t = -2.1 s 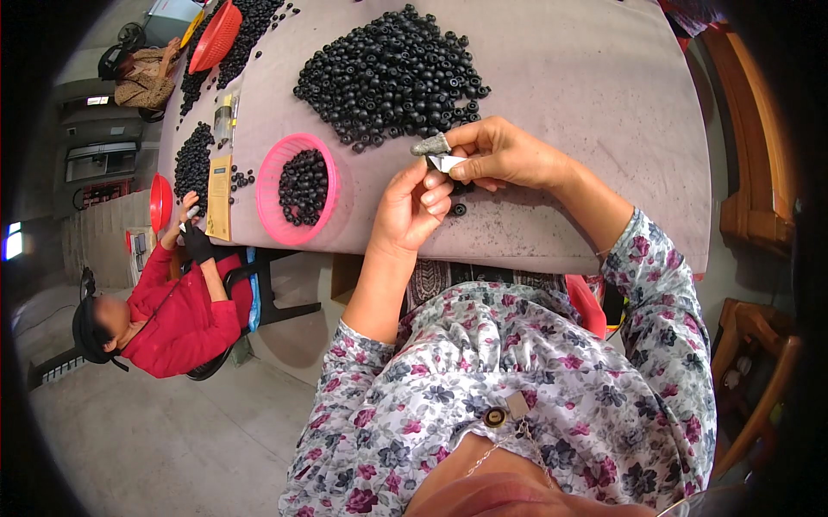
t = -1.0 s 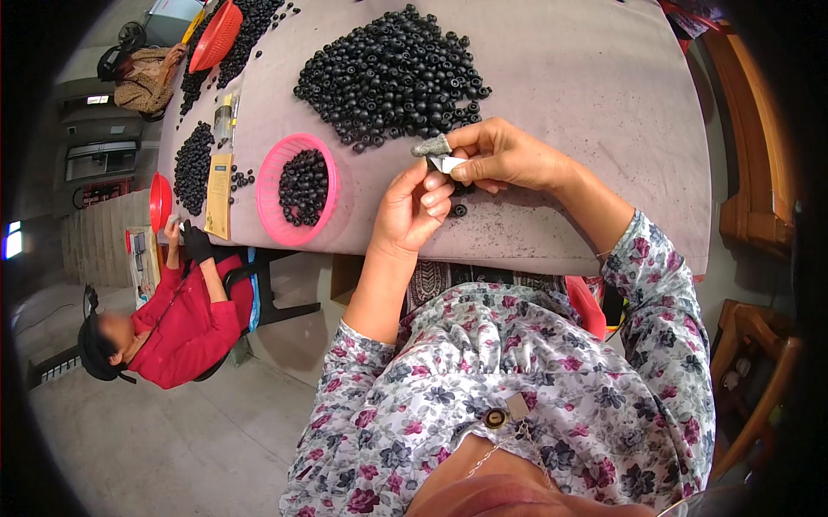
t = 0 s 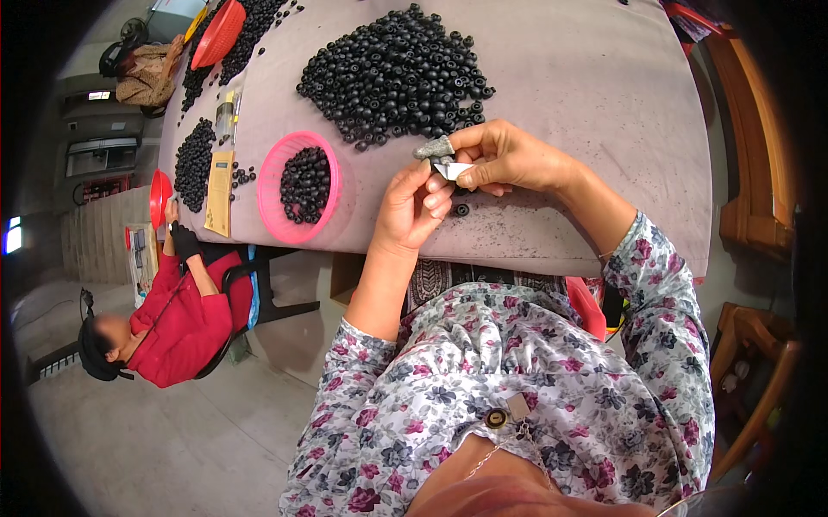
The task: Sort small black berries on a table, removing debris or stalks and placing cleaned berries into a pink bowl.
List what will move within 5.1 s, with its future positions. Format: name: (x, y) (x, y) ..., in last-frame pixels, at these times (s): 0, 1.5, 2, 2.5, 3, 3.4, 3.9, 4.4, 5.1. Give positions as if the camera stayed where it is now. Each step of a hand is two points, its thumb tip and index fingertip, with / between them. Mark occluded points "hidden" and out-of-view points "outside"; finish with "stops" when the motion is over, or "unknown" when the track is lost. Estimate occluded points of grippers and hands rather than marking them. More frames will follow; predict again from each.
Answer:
small blade with white wrapped handle: (454, 171) (463, 139) (467, 132) (463, 135) (464, 140) (467, 137) (464, 141) (458, 178) (459, 180)
small black bead-like berry: (462, 209) (462, 209) (462, 209) (462, 209) (469, 210) (474, 211) (453, 193) (429, 174) (439, 176)
left hand: (418, 161)/(436, 163) (428, 162)/(443, 161) (391, 178)/(397, 176) (444, 204)/(430, 208) (479, 225)/(465, 221) (480, 221)/(465, 216) (480, 220)/(467, 212) (414, 174)/(425, 182) (420, 169)/(435, 177)
right hand: (457, 183)/(434, 169) (466, 142)/(441, 135) (471, 138)/(452, 135) (465, 137)/(466, 146) (467, 144)/(456, 147) (467, 141)/(448, 135) (465, 145)/(454, 146) (463, 189)/(435, 171) (464, 191)/(437, 175)

